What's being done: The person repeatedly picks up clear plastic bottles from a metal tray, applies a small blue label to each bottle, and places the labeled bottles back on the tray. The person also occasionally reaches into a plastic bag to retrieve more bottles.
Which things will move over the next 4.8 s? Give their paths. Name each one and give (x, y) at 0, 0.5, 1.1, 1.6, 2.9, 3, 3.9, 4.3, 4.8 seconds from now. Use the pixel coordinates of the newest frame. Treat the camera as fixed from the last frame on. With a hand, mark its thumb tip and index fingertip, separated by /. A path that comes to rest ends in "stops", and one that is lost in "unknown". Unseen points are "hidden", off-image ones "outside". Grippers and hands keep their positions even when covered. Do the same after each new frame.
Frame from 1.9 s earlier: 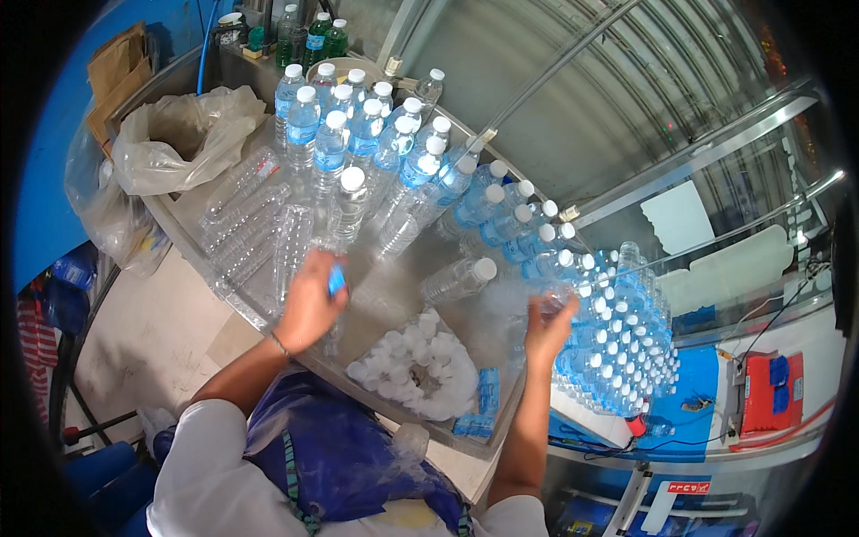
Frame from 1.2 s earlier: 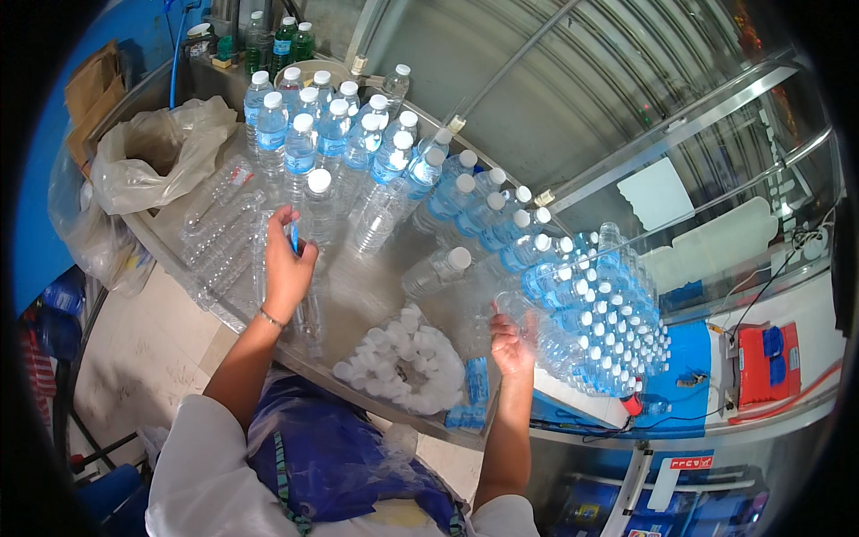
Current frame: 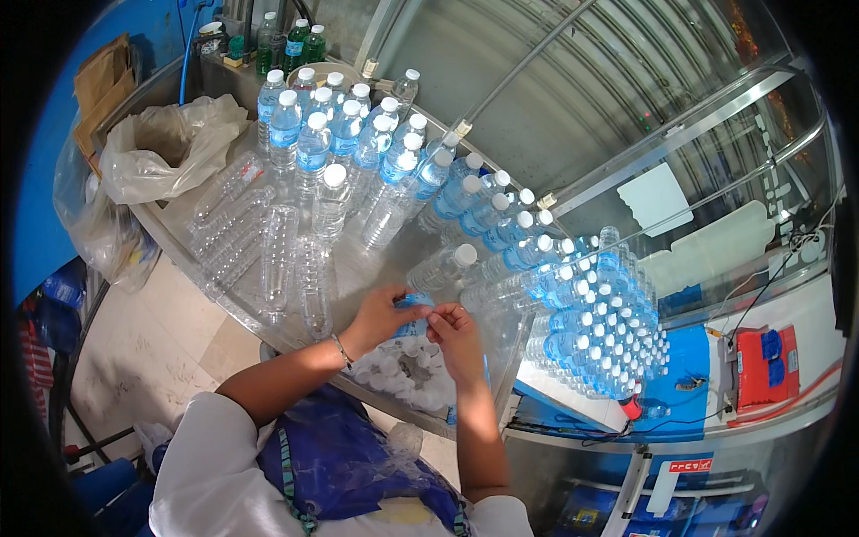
clear bottle with white cap: (440, 268) (463, 265) (457, 276) (420, 358) (449, 244) (449, 244) (445, 238) stops
blue sleeve label: (412, 313) (466, 253) (454, 273) (441, 346) (449, 244) (449, 244) (445, 238) stops
blue sleeve label: hidden hidden hidden hidden (473, 373) (473, 373) (360, 273) (357, 175) (341, 197)
left hand: (426, 312)/(420, 301) (458, 285)/(461, 229) (446, 307)/(449, 250) (418, 378)/(448, 373) (441, 267)/(418, 224) (436, 266)/(411, 225) (360, 261)/(341, 263) (327, 217)/(300, 178) (349, 228)/(339, 179)
right hand: (428, 314)/(430, 308) (482, 274)/(485, 264) (491, 259)/(495, 241) (518, 308)/(500, 294) (478, 371)/(480, 368) (479, 371)/(480, 368) (371, 256)/(374, 260) (375, 178)/(372, 169) (343, 192)/(347, 169)

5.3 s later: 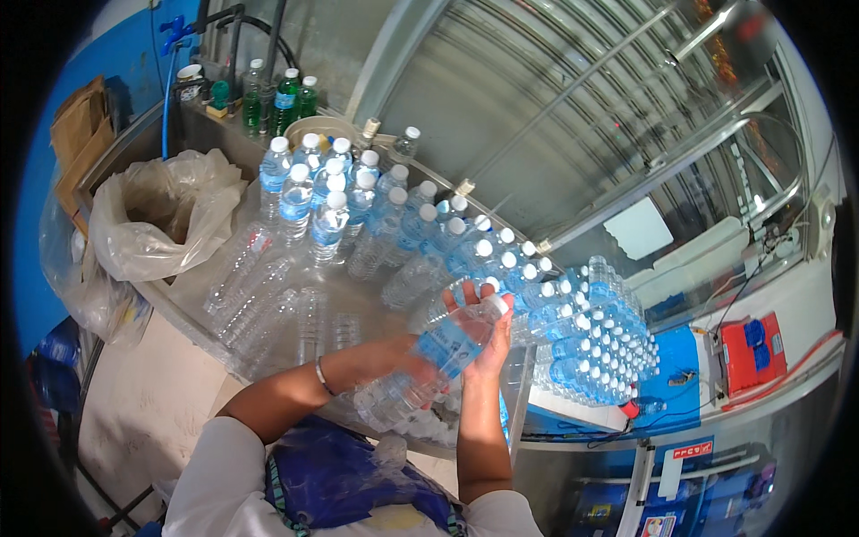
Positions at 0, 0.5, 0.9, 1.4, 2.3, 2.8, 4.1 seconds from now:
clear bottle with white cap: (465, 301) (465, 301) (465, 301) (465, 301) (432, 315) (223, 211) (227, 211)
blue sleeve label: (465, 300) (465, 300) (465, 300) (465, 300) (437, 316) (221, 211) (227, 215)
clear bottle with white cap: (429, 362) (451, 396) (464, 391) (331, 255) (245, 183) (245, 173) (245, 173)
blue sleeve label: (447, 348) (471, 394) (473, 393) (330, 271) (242, 183) hidden (245, 176)
left hand: (434, 374)/(450, 369) (447, 426)/(459, 386) (454, 421)/(457, 374) (350, 298)/(311, 247) (254, 205)/(235, 179) (191, 209)/(187, 203) (414, 302)/(395, 263)
right hand: (510, 313)/(494, 288) (514, 351)/(505, 349) (505, 355)/(502, 362) (493, 301)/(507, 276) (454, 303)/(468, 284) (219, 191)/(227, 172) (454, 376)/(447, 377)

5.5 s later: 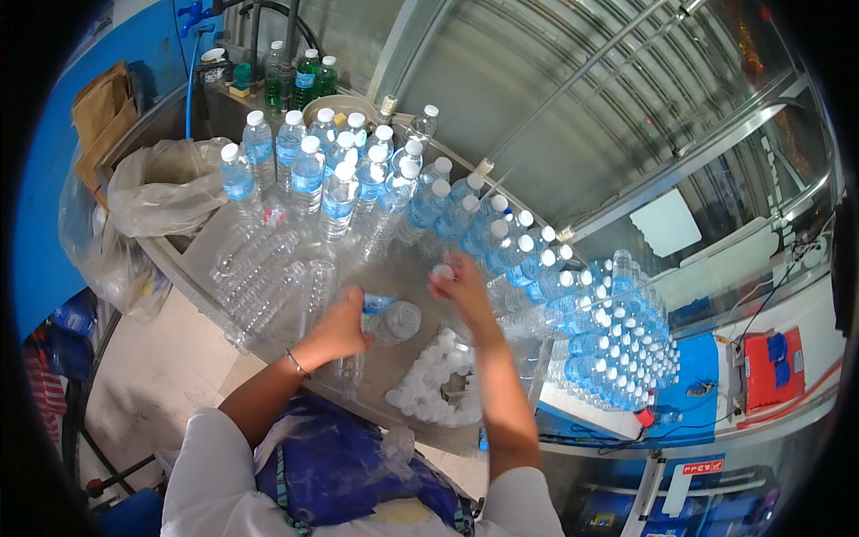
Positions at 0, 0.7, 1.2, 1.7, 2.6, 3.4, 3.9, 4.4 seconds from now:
clear plastic bottle: (429, 271) (421, 254) (422, 258) (390, 272) (370, 252) stops
blue sleeve label: (377, 305) (405, 254) (385, 277) (381, 275) (339, 246) (373, 222) (381, 214) (372, 211)
clear plastic bottle: (526, 324) (526, 324) (526, 324) (446, 249) hidden (418, 262) stops
clear plastic bottle: (387, 325) (395, 324) (391, 323) (421, 311) (478, 287) (518, 326) stops
clear plastic bottle: (317, 295) (317, 295) (317, 295) (317, 295) (317, 295) (317, 295) (363, 352) (551, 369)
left hand: (371, 331)/(362, 289) (409, 272)/(391, 243) (379, 308)/(384, 259) (389, 294)/(374, 256) (322, 256)/(326, 259) (376, 223)/(365, 229) (381, 218)/(364, 228) (360, 207)/(357, 208)
right hand: (438, 275)/(440, 259) (443, 291)/(434, 271) (405, 321)/(418, 291) (423, 256)/(451, 225) (479, 257)/(440, 255) (423, 305)/(450, 276) (369, 381)/(370, 338) (551, 377)/(579, 366)

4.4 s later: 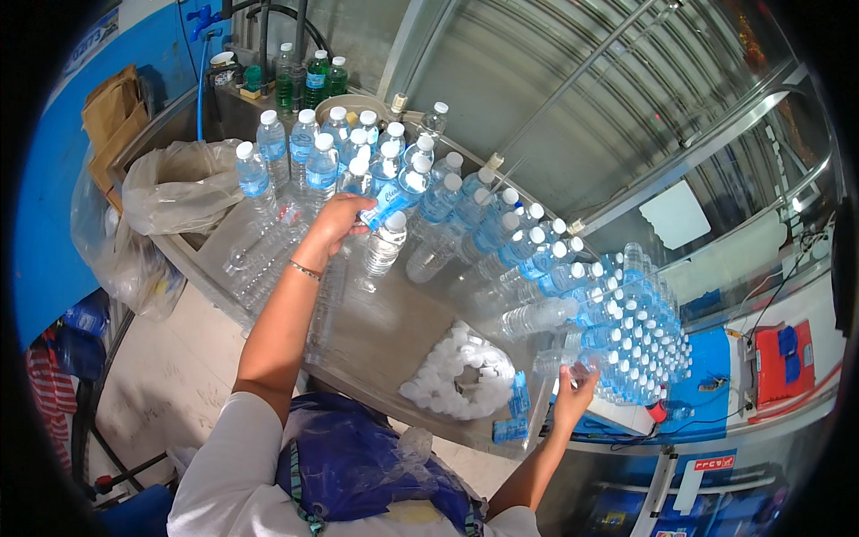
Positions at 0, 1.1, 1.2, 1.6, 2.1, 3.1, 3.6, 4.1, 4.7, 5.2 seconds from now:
blue sleeve label: (385, 205) (383, 232) (384, 232) (381, 237) (379, 242) (382, 249) stops
clear plastic bottle: (432, 255) (432, 255) (432, 255) (432, 255) (432, 255) (485, 276) (480, 276) (480, 276) (480, 276) (499, 268)
clear plastic bottle: (564, 360) (546, 331) (543, 332) (535, 317) (536, 319) (553, 311) (548, 340) (556, 350) (544, 321) (537, 317)
left hand: (374, 201)/(371, 203) (397, 245)/(374, 193) (399, 250)/(374, 193) (395, 250)/(363, 193) (390, 258)/(361, 203) (476, 297)/(467, 261) (440, 351)/(446, 335) (498, 338)/(500, 334) (509, 313)/(514, 311) (515, 274)/(526, 260)
right hand: (563, 369)/(591, 358) (550, 330)/(566, 325) (547, 327)/(562, 321) (526, 314)/(549, 305) (544, 311)/(569, 299) (543, 313)/(569, 298) (545, 317)/(524, 315) (563, 322)/(536, 316) (542, 322)/(567, 306) (535, 327)/(564, 314)

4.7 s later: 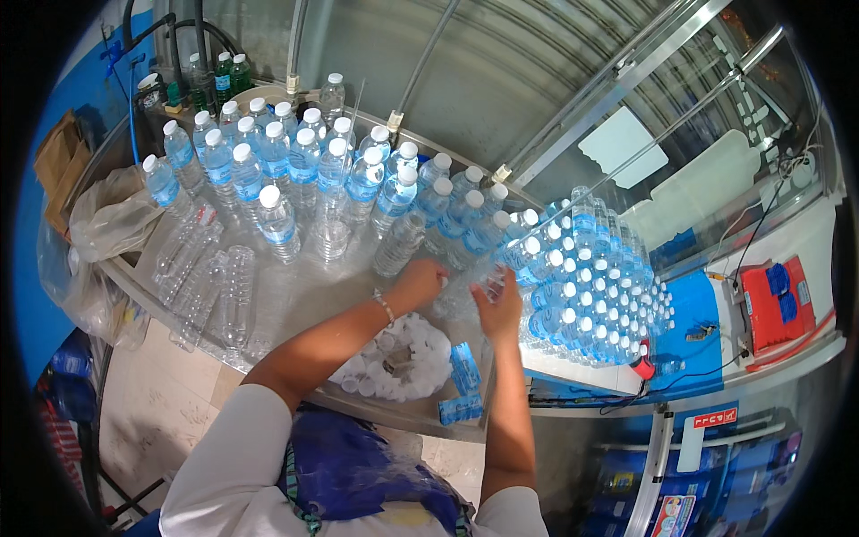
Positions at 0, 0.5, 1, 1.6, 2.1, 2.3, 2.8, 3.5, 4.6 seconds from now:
clear plastic bottle: (400, 244) (410, 230) (421, 257) (409, 265) (415, 253) (427, 250) (429, 271) (364, 360) (400, 245)
blue sleeve label: hidden hidden (464, 364) (402, 329) (436, 243) (413, 250) (415, 274) (364, 351) (400, 241)
left hand: (439, 280)/(446, 278) (423, 234)/(433, 215) (427, 263)/(442, 238) (408, 323)/(406, 321) (412, 274)/(390, 219) (422, 273)/(413, 219) (414, 315)/(406, 265) (343, 386)/(393, 368) (309, 254)/(279, 232)
right hand: (474, 285)/(502, 264) (468, 292)/(501, 272) (470, 361)/(472, 354) (412, 327)/(425, 323) (449, 262)/(449, 247) (429, 250)/(428, 230) (455, 245)/(454, 224) (441, 275)/(430, 290) (402, 211)/(416, 198)

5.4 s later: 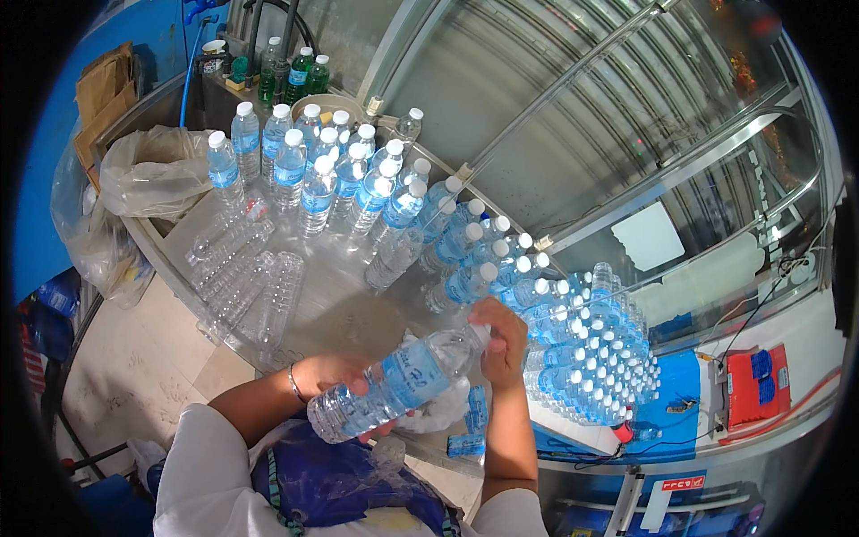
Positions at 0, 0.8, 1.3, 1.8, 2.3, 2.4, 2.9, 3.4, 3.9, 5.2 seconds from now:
clear plastic bottle: (396, 385) (332, 285) (170, 203) (177, 216) (171, 212) stops
blue sleeve label: (415, 375) (333, 279) (171, 209) (176, 221) (170, 214) stops
clear plastic bottle: (459, 287) (458, 291) (309, 234) (198, 185) stops
blue sleeve label: (462, 286) (462, 289) (309, 233) (238, 207) (195, 191) stops
clear plastic bottle: (279, 302) (279, 302) (279, 302) (279, 302) (290, 324) (299, 341) (490, 344) (488, 330) stops
clear plastic bottle: (239, 295) (239, 295) (239, 295) (239, 295) (247, 280) (251, 285) (437, 298) (435, 284) (450, 299) (450, 299)
left hand: (360, 390)/(414, 397) (344, 335)/(340, 294) (194, 219)/(170, 202) (205, 238)/(174, 213) (249, 322)/(238, 289) (256, 330)/(245, 296) (416, 323)/(419, 287) (406, 310)/(413, 285) (286, 320)/(280, 284) (337, 213)/(341, 211)
right hand: (493, 338)/(471, 326) (480, 278)/(493, 267) (328, 231)/(345, 205) (186, 172)/(193, 150) (319, 327)/(296, 297) (334, 348)/(318, 309) (463, 363)/(497, 356) (448, 307)/(477, 310) (292, 306)/(296, 304) (416, 401)/(416, 397)

